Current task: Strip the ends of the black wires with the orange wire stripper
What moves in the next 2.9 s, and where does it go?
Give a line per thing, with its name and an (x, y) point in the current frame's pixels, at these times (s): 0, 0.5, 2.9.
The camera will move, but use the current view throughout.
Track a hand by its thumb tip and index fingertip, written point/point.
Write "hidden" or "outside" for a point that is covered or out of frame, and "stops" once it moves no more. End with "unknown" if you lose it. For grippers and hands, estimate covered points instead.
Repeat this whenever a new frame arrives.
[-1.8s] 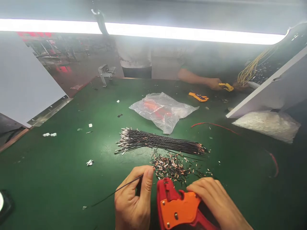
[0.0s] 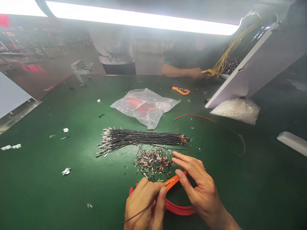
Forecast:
black wire with metal terminal: (134, 216) (131, 207) hidden
left hand: (160, 189)/(166, 194) (164, 190)/(171, 193) (148, 203)/(148, 221)
right hand: (180, 171)/(173, 165) (179, 183)/(174, 187) unknown

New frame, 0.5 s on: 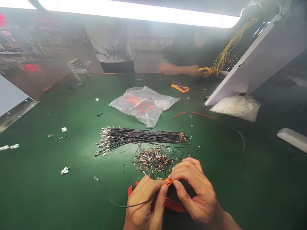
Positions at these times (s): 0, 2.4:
left hand: (162, 188)/(169, 191) (145, 202)/(146, 219)

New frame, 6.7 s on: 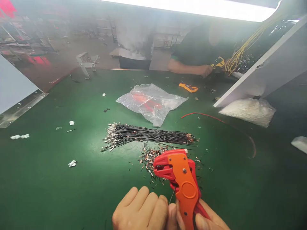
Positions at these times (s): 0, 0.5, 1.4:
orange and red wire stripper: (195, 179) (212, 173) (188, 167)

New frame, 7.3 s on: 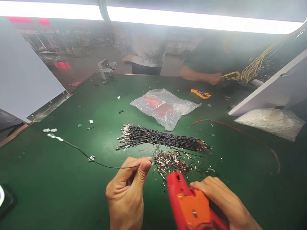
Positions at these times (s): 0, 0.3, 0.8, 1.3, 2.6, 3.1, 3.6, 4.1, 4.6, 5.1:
orange and red wire stripper: hidden (175, 216) (187, 210) (187, 210) (187, 210) (187, 210) (187, 210) (187, 210) (187, 210) hidden
black wire with metal terminal: (106, 166) (140, 167) (146, 187) (166, 216) (190, 192) (188, 192) (171, 174) (156, 157) (146, 158) (132, 159)
left hand: (149, 163)/(150, 162) (166, 174)/(170, 174) (176, 180)/(179, 177) (185, 192)/(191, 188) (186, 200)/(192, 201) (190, 200)/(194, 205) unknown

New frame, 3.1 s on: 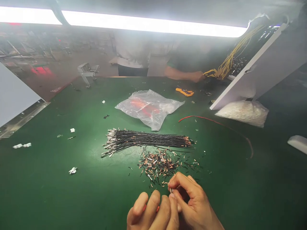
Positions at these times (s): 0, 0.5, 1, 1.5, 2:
black wire with metal terminal: (171, 191) (154, 176) (138, 161) (125, 164) (108, 168)
right hand: (176, 189)/(173, 196) (171, 181)/(166, 184) (175, 179)/(167, 180) outside/(168, 200) unknown

